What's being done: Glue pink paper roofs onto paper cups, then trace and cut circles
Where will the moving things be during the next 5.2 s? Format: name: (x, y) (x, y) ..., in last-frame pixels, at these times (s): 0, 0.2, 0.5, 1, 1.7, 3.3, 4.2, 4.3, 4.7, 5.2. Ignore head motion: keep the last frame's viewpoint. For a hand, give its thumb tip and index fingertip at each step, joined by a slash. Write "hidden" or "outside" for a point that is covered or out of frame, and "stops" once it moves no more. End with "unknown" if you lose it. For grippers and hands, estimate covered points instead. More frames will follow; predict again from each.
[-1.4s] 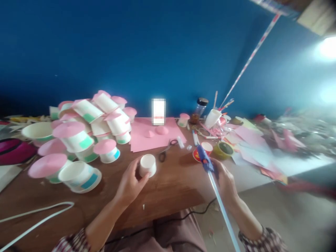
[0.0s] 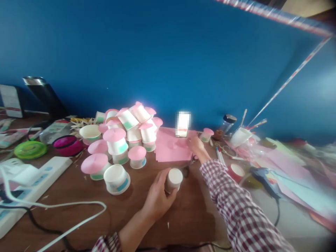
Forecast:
pink paper cone roof: (184, 143) (184, 143) (185, 143) (186, 142) (187, 141) (194, 150) (183, 168) (182, 171) (177, 176) (176, 177)
pink paper cone roof: (171, 145) (171, 145) (171, 145) (171, 145) (171, 145) hidden (180, 147) stops
left hand: (173, 188)/(171, 169) (173, 187)/(171, 169) (174, 187)/(170, 169) (176, 191)/(169, 168) (167, 173)/(167, 166) unknown

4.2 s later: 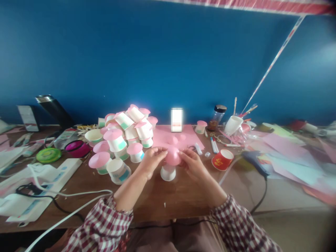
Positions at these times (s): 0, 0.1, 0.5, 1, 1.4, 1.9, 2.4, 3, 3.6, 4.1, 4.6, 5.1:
white paper cup: (168, 172) (168, 172) (168, 172) (168, 172) (168, 172) (168, 172) (168, 172) (168, 173) (168, 173) (168, 173) (169, 170) (154, 155)
pink paper cone roof: (172, 156) (172, 159) (169, 164) (169, 166) (168, 165) (168, 165) (168, 164) (168, 163) (169, 163) (169, 164) (169, 162) (157, 146)
left hand: (170, 151)/(168, 151) (169, 153)/(167, 153) (168, 158)/(164, 156) (168, 159)/(163, 157) (167, 159)/(163, 158) (167, 159)/(164, 159) (167, 162)/(164, 158) (169, 167)/(165, 159) (169, 168)/(165, 158) (168, 168)/(164, 159) (166, 174)/(161, 161) (159, 185)/(160, 181)
right hand: (180, 152)/(180, 151) (179, 154)/(179, 153) (175, 158)/(176, 157) (175, 160)/(176, 158) (174, 160)/(176, 159) (173, 164)/(174, 161) (172, 164)/(174, 161) (171, 166)/(174, 161) (174, 163)/(174, 161) (170, 176)/(173, 162) (169, 173)/(172, 161) (156, 158)/(159, 147)

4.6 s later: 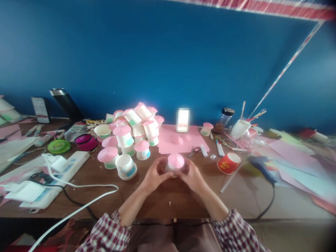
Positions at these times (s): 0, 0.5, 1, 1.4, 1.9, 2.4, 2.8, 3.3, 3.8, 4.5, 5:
white paper cup: (175, 169) (161, 153) (139, 141) stops
pink paper cone roof: (176, 161) (165, 145) (139, 132) stops
left hand: (173, 173)/(168, 160) (165, 184)/(166, 179) (164, 186)/(165, 182) (164, 186)/(165, 181) (164, 186)/(165, 181) (164, 185)/(166, 181) (164, 185)/(166, 182) (165, 183)/(166, 180) (166, 183)/(167, 180) (134, 180)/(112, 169) (134, 177)/(113, 164)
right hand: (176, 172)/(179, 161) (164, 156)/(167, 146) (142, 143)/(144, 134) (140, 144)/(143, 137) (141, 147)/(146, 133) (169, 143)/(171, 139) (177, 138)/(179, 134) (201, 122)/(201, 122) unknown

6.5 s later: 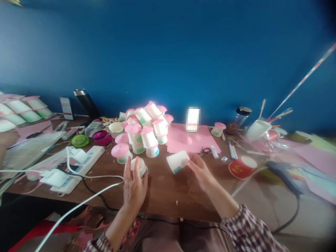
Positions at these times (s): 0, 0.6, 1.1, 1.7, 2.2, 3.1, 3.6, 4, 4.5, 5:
blue hot glue gun: (281, 173) (281, 173) (281, 173) (281, 173) (281, 173) (283, 170) (308, 173) (248, 170) (218, 172) (211, 171)
white paper cup: (139, 168) (136, 168) (136, 160) stops
left hand: (147, 171)/(138, 157) (150, 173)/(136, 159) (174, 171)/(168, 154) (156, 190)/(155, 181) (172, 178)/(165, 162) (188, 168)/(177, 151) (185, 168)/(180, 154) (181, 169)/(178, 154) (183, 169)/(178, 157) (183, 170)/(180, 157)
right hand: (186, 158)/(185, 155) (182, 167)/(182, 153) (236, 182)/(233, 171) (218, 184)/(215, 174) (266, 193)/(264, 183) (285, 179)/(294, 180) (306, 184)/(300, 183) (245, 186)/(245, 196) (226, 181)/(212, 183) (217, 178)/(208, 184)

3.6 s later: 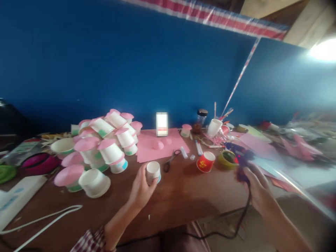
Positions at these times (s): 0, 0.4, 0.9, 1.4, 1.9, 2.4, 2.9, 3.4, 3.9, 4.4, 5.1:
blue hot glue gun: (242, 158) (205, 167) (184, 175) (179, 175) (178, 176) (178, 177) (177, 178) (178, 178) (178, 176) (177, 178) (177, 180)
right hand: (242, 167)/(240, 166) (202, 182)/(204, 190) (188, 182)/(178, 187) (182, 180)/(176, 188) (180, 181)/(176, 190) (179, 183)/(177, 192) (176, 187)/(181, 203) (179, 184)/(176, 193) (178, 183)/(176, 191) (177, 184)/(178, 198) (177, 190)/(182, 208)

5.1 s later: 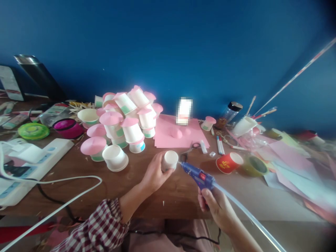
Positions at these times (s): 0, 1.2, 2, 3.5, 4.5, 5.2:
blue hot glue gun: (200, 176) (198, 177) (202, 179) hidden (266, 169) (266, 169)
pink paper cone roof: (186, 131) (186, 131) (186, 131) (186, 131) (189, 121) (175, 143)
left hand: (171, 167)/(169, 154) (172, 167)/(169, 153) (172, 167)/(168, 153) (172, 167)/(168, 153) (170, 164)/(163, 148) (171, 147)/(169, 147)
right hand: (202, 188)/(202, 206) (201, 188)/(202, 208) (207, 190)/(202, 202) (245, 160)/(245, 154) (191, 122)/(197, 118) (185, 138)/(182, 138)

